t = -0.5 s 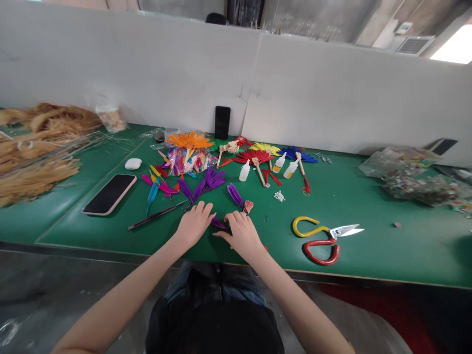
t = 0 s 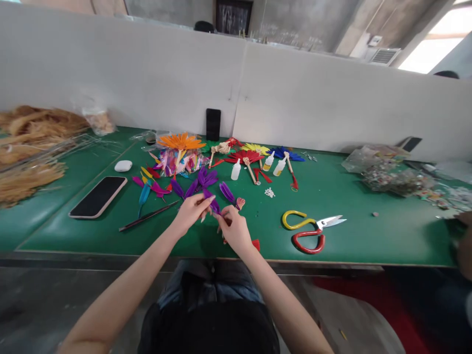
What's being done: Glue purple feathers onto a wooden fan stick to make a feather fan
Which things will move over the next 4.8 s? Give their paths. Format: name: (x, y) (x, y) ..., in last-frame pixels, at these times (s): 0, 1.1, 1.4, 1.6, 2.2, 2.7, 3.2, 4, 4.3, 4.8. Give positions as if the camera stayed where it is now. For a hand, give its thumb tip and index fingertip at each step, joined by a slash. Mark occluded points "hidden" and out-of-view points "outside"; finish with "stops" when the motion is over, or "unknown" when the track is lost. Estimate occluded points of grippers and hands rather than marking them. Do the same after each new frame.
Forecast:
purple feather: (212, 203) (235, 187) (235, 187) (235, 187) (234, 186) stops
left hand: (213, 197)/(209, 206) (238, 184)/(231, 189) (238, 184)/(229, 189) (239, 184)/(227, 188) (238, 185)/(226, 189) (233, 182)/(228, 185) (225, 173)/(224, 178) (226, 182)/(221, 185) stops
right hand: (216, 215)/(219, 217) (232, 220)/(243, 195) unknown

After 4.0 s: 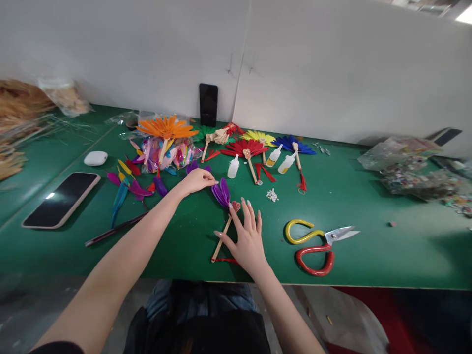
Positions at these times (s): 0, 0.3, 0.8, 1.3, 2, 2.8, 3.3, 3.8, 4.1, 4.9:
left hand: (220, 184)/(215, 186) (221, 182)/(215, 186) (222, 181)/(217, 184) (222, 182)/(218, 185) (232, 186)/(224, 187) (227, 188)/(227, 186) (227, 188)/(228, 186) (222, 182)/(219, 183) (220, 187)/(217, 186) (219, 185)/(215, 186)

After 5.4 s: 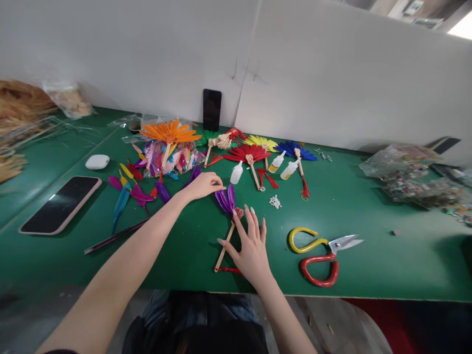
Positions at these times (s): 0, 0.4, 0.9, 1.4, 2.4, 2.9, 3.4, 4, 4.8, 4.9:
left hand: (227, 188)/(222, 190) (227, 187)/(222, 190) (228, 188)/(222, 190) (234, 188)/(226, 190) (233, 193)/(232, 190) (239, 192)/(229, 192) (239, 192)/(228, 192) (240, 193)/(227, 192) (239, 193)/(223, 189) (239, 193)/(223, 188)

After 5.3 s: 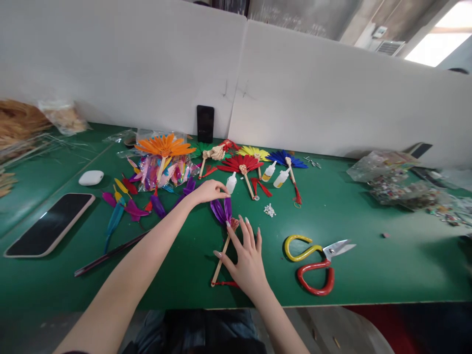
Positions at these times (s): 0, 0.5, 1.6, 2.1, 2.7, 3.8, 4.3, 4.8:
left hand: (230, 196)/(226, 196) (221, 200)/(216, 201) (225, 198)/(217, 201) (225, 198)/(217, 201) (225, 198)/(217, 201) (224, 197)/(218, 201) (218, 203)/(211, 205) (215, 202)/(210, 205)

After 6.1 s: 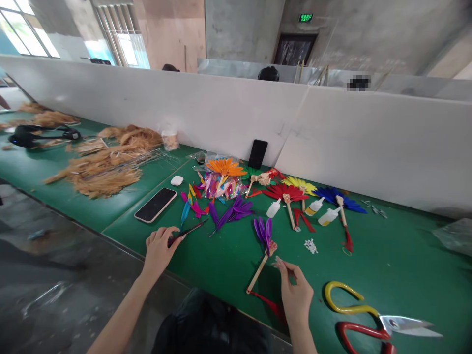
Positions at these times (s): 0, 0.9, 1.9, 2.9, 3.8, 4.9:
purple feather: (214, 214) (213, 212) (209, 216) (221, 200) (208, 197) (240, 202)
left hand: (180, 237)/(177, 233) (215, 212)/(208, 216) (211, 218)/(206, 214) (219, 194)/(215, 197) (205, 187)/(202, 197) (256, 206)/(245, 222)
right hand: (282, 263)/(279, 265) (287, 262)/(278, 267) (286, 263)/(279, 267) (281, 261)/(276, 258) (237, 229)/(229, 210) (257, 212)/(251, 227)

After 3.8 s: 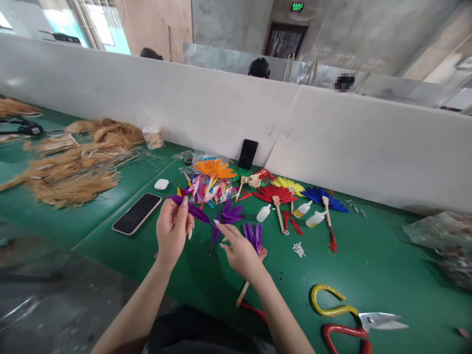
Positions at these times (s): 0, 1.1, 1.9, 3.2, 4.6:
purple feather: (194, 210) (229, 214) (225, 213) (235, 215) (238, 222)
left hand: (190, 203)/(186, 213) (245, 220)/(235, 236) (244, 221)/(233, 237) (251, 222)/(239, 238) (249, 223)/(241, 239)
right hand: (226, 241)/(217, 221) (246, 226)/(241, 241) (252, 230)/(239, 245) (245, 235)/(243, 243) (252, 233)/(250, 249)

